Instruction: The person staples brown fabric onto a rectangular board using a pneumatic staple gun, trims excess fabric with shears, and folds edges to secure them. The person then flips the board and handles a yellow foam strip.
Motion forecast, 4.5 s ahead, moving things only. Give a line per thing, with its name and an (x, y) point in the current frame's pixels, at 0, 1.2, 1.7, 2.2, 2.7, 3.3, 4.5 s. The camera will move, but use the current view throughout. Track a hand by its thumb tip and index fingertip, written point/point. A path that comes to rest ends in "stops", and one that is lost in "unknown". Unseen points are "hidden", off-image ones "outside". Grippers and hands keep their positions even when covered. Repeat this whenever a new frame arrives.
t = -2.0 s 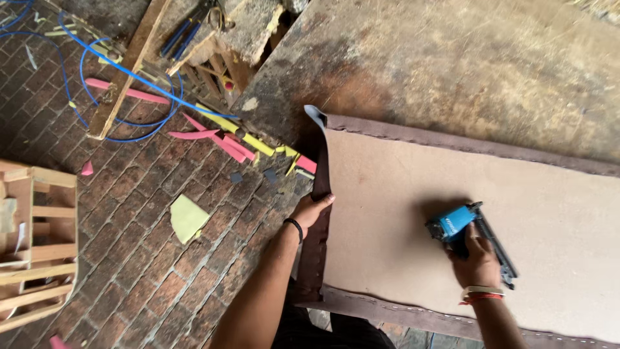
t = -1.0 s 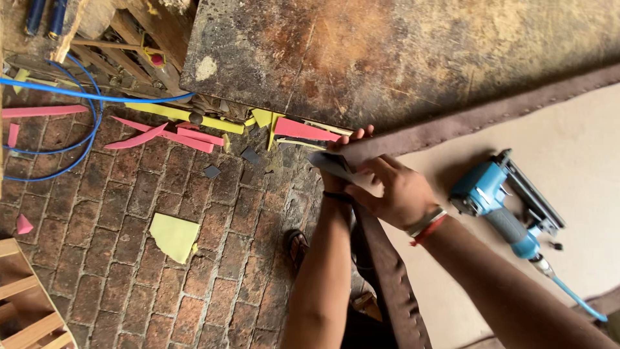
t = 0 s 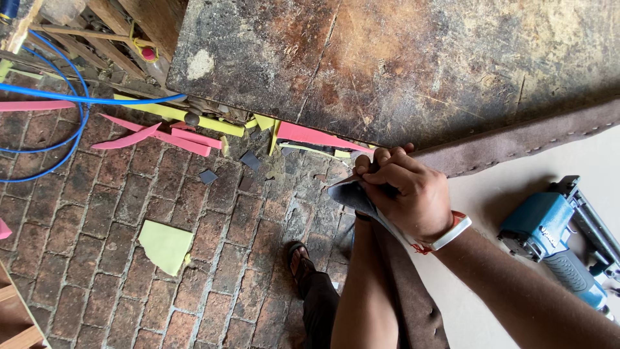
rectangular board covered in brown fabric: (518, 247) (521, 250) (513, 245) (508, 241) (512, 242) (509, 240) (539, 233)
left hand: (354, 173)/(366, 169) (367, 185)/(379, 184) (367, 182)/(379, 184) (368, 179)/(382, 177) (355, 176)/(380, 174) (356, 169)/(353, 166) (387, 174)/(389, 161)
right hand: (365, 185)/(373, 176) (371, 199)/(380, 206) (366, 201)/(378, 207) (377, 203)/(393, 209) (391, 199)/(389, 193) (382, 195)/(384, 154) (379, 201)/(386, 194)

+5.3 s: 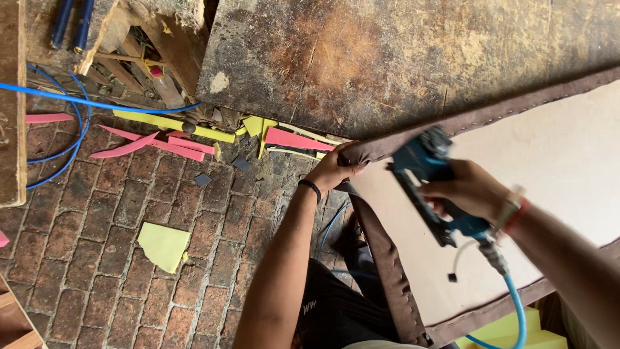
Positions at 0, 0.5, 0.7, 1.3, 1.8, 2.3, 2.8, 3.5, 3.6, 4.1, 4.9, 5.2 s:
blue pneumatic staple gun: (436, 184) (389, 167) (395, 169) (468, 178) (457, 178) (472, 146) (410, 116) outside outside outside outside (278, 16)
rectangular board covered in brown fabric: (499, 204) (505, 209) (506, 213) (493, 210) (541, 180) stops
left hand: (364, 171)/(359, 146) (364, 172)/(362, 149) (364, 175)/(358, 148) (328, 172)/(319, 154) (406, 195)/(394, 159) (415, 173)/(397, 131) (380, 153)/(363, 139) outside outside outside outside outside
right hand: (423, 191)/(428, 193) (378, 170)/(386, 176) (383, 171)/(387, 176) (444, 198)/(468, 164) (434, 183)/(427, 171) (456, 145)/(434, 120) (403, 125)/(385, 117) outside outside outside outside (293, 59)/(288, 41)

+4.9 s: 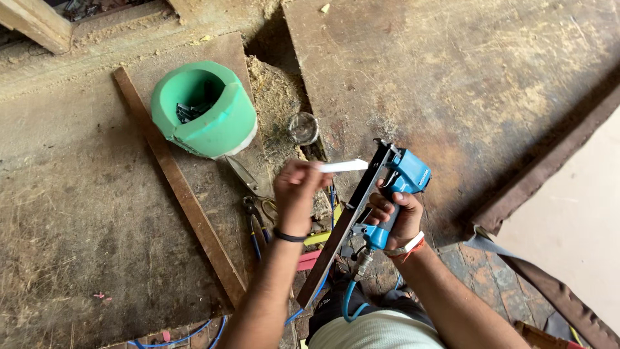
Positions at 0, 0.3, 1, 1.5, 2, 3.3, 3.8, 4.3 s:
blue pneumatic staple gun: (389, 192) (455, 225) outside outside (563, 249) outside stops
large metal shears with brass handles: (254, 190) (254, 190) (254, 190) (254, 190) (257, 186) (564, 215) (574, 241) (570, 242)
silver strip of staples: (343, 167) (430, 199) hidden hidden hidden hidden hidden hidden
left hand: (318, 164)/(319, 167) (419, 209)/(417, 203) (566, 286)/(566, 284) (561, 245)/(562, 276) (284, 189)/(264, 187) (548, 216)/(530, 214) (490, 227)/(484, 228) (486, 230)/(484, 231)
right hand: (396, 194)/(380, 184) (453, 226)/(437, 211) outside/(606, 276) (619, 275)/(583, 247) (568, 273)/(557, 241) (566, 254)/(545, 245) (564, 254)/(580, 267) (564, 244)/(577, 266)

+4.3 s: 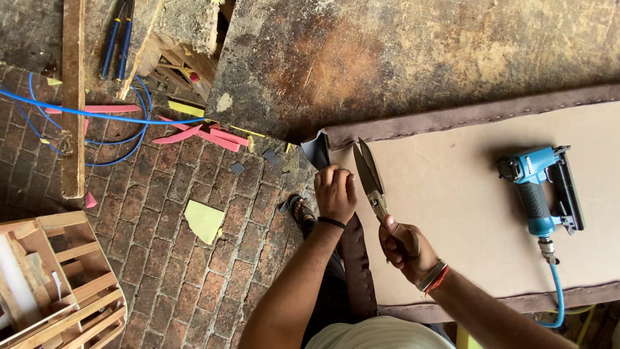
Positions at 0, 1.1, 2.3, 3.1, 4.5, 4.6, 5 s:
large metal shears with brass handles: (378, 199) (409, 151) (398, 142) (394, 148) (351, 63) stops
left hand: (351, 175)/(347, 174) (350, 173)/(348, 172) (348, 170)/(346, 171) (349, 169)/(347, 171) (323, 139)/(329, 134) (322, 143)/(330, 136) (322, 115)/(346, 124)
right hand: (392, 214)/(390, 240) (433, 172)/(446, 165) (420, 166)/(435, 152) (418, 173)/(430, 169) (345, 142)/(327, 162) (353, 138)/(329, 156) (350, 152)/(343, 171)

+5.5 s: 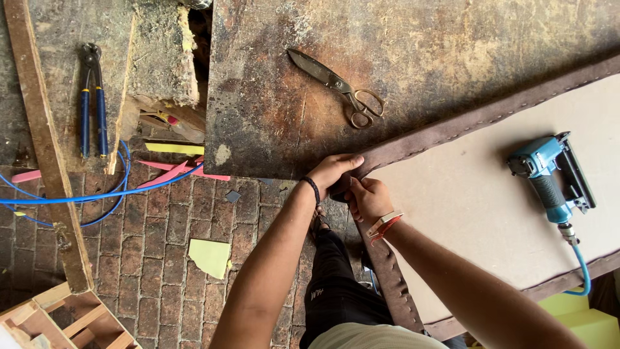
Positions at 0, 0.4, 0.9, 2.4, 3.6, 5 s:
blue pneumatic staple gun: (550, 176) (549, 170) (529, 177) (480, 169) (505, 203) (505, 203)
rectangular board covered in brown fabric: (499, 199) (503, 198) (526, 195) (501, 199) (472, 227) (463, 231)
left hand: (359, 160)/(360, 160) (360, 177)/(356, 156) (365, 177)/(356, 148) (353, 192)/(347, 189) (357, 179)/(365, 178) (368, 208)/(370, 205)
right hand: (351, 177)/(350, 197) (515, 181)/(566, 165) (503, 185)/(527, 166) (474, 186)/(482, 160) (357, 207)/(356, 199) (374, 214)/(386, 219)

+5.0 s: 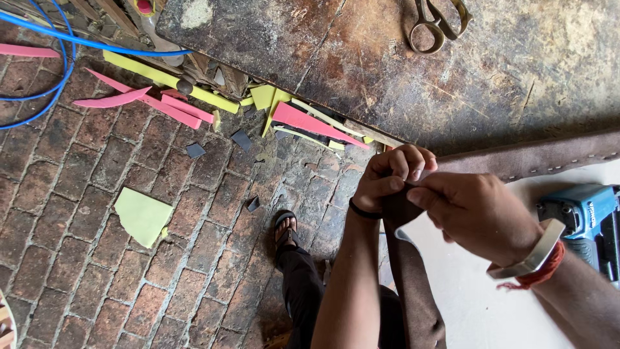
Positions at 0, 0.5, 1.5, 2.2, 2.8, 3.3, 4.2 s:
blue pneumatic staple gun: (586, 228) (586, 228) (488, 178) (475, 178) (568, 201) (568, 201) (469, 178)
rectangular board covered in brown fabric: (518, 252) (522, 249) (600, 272) (574, 266) (555, 268) (554, 264) (602, 276)
left hand: (397, 183)/(397, 183) (403, 180)/(414, 159) (420, 166)/(393, 148) (430, 177)/(395, 145) (383, 154)/(403, 133) (393, 189)/(387, 157) (417, 183)/(373, 146)
right hand: (404, 193)/(416, 206) (409, 179)/(425, 196) (483, 210)/(509, 215) (475, 203)/(493, 204) (440, 218)/(435, 218) (418, 206)/(436, 227) (491, 207)/(498, 191)

